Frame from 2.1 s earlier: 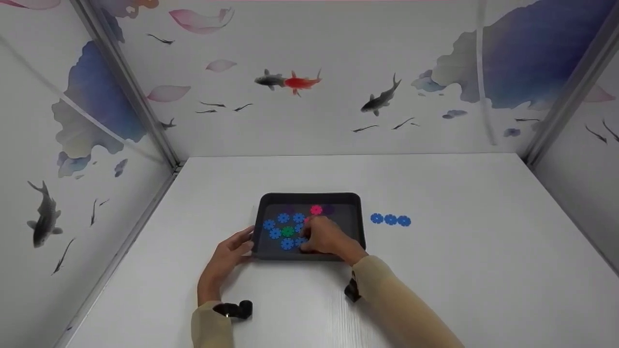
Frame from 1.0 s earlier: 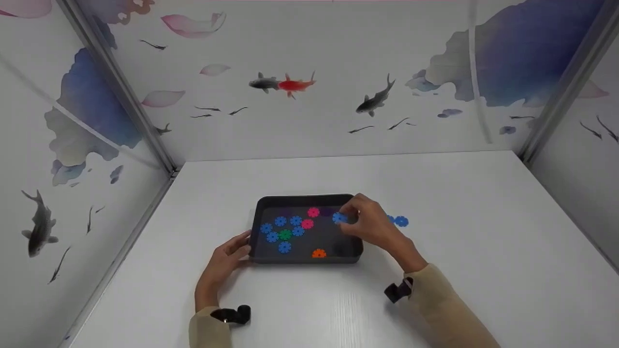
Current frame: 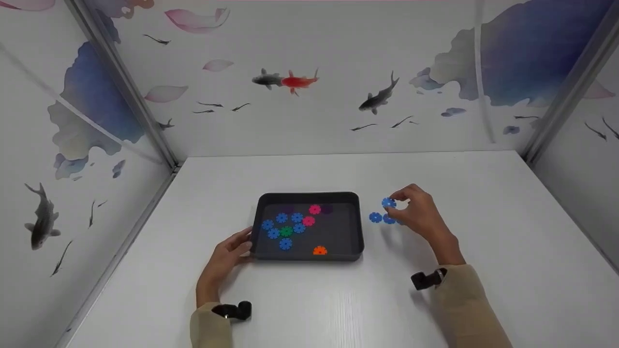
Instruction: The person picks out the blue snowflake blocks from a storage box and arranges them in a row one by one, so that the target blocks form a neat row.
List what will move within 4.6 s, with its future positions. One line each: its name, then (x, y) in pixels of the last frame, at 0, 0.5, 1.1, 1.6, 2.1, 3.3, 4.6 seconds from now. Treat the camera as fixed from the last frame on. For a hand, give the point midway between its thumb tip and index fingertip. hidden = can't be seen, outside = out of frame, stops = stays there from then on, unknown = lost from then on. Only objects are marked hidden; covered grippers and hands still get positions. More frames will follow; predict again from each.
blue snowflake block: (389, 203) (413, 205) (417, 217) stops
right hand: (393, 206) (417, 206) (420, 218) (420, 220) (417, 216) (365, 204) (296, 232)

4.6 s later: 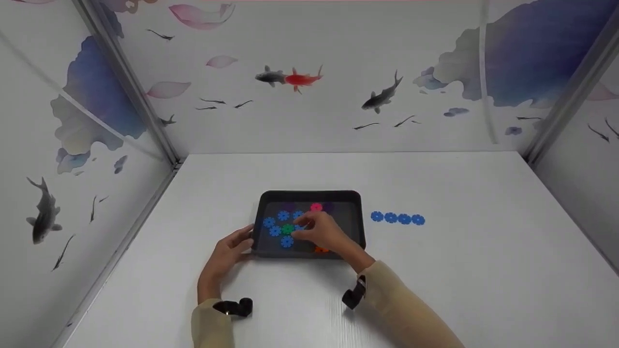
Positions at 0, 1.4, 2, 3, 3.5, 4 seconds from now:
blue snowflake block: (287, 242) (287, 242) (287, 243) (290, 237) (304, 229) (321, 227)
right hand: (298, 230) (291, 242) (290, 243) (296, 238) (308, 233) (326, 229)

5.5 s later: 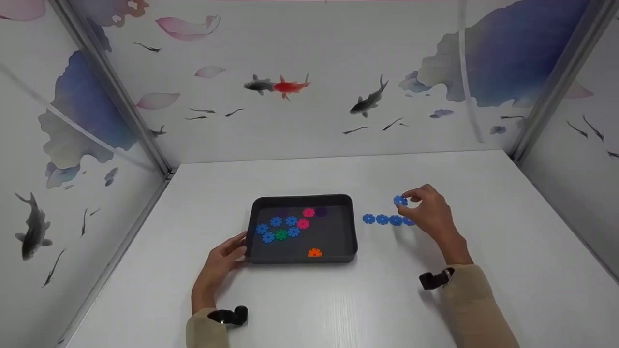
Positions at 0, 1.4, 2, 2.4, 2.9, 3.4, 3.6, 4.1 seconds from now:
blue snowflake block: (400, 201) (423, 219) stops
right hand: (404, 203) (427, 219) (424, 221) (416, 207) (390, 197) (360, 208) (345, 214) (316, 216)

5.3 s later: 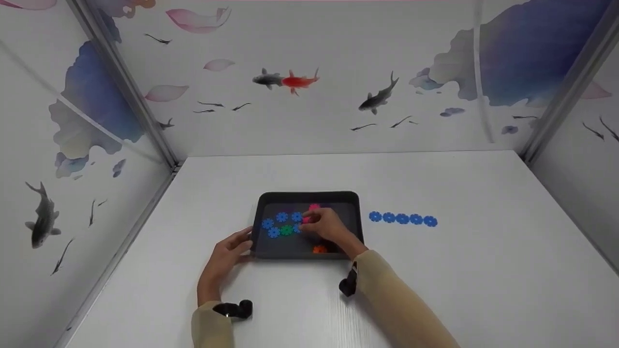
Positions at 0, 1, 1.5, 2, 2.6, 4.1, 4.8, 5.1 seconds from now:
blue snowflake block: (298, 228) (298, 228) (298, 230) (298, 232) (301, 232) (349, 206) (378, 207) (387, 209)
right hand: (307, 223) (304, 228) (304, 229) (303, 232) (306, 232) (353, 210) (381, 210) (391, 213)

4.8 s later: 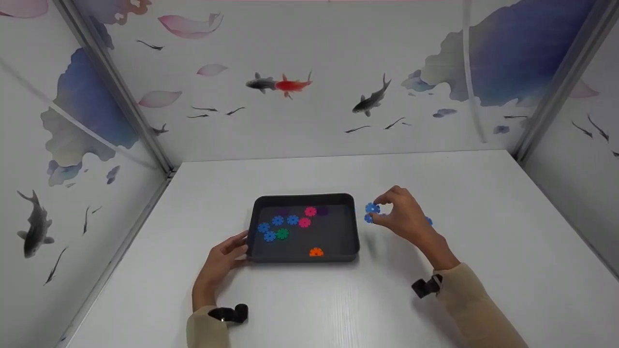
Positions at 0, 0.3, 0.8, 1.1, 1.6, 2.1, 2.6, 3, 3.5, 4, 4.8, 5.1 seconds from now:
blue snowflake block: (372, 209) (382, 211) (401, 208) (414, 206) (428, 209) (434, 215) (438, 220) stops
right hand: (376, 212) (386, 214) (405, 210) (419, 208) (432, 211) (438, 216) (442, 220) (442, 223) (436, 208) (419, 199) (376, 206) (358, 208)

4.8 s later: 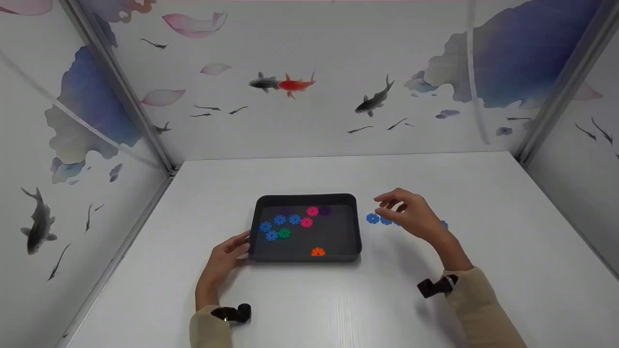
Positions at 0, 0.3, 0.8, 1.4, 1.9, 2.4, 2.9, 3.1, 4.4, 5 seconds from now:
right hand: (378, 207) (361, 209) (333, 211) (309, 212) (306, 215) (302, 215) (299, 219) stops

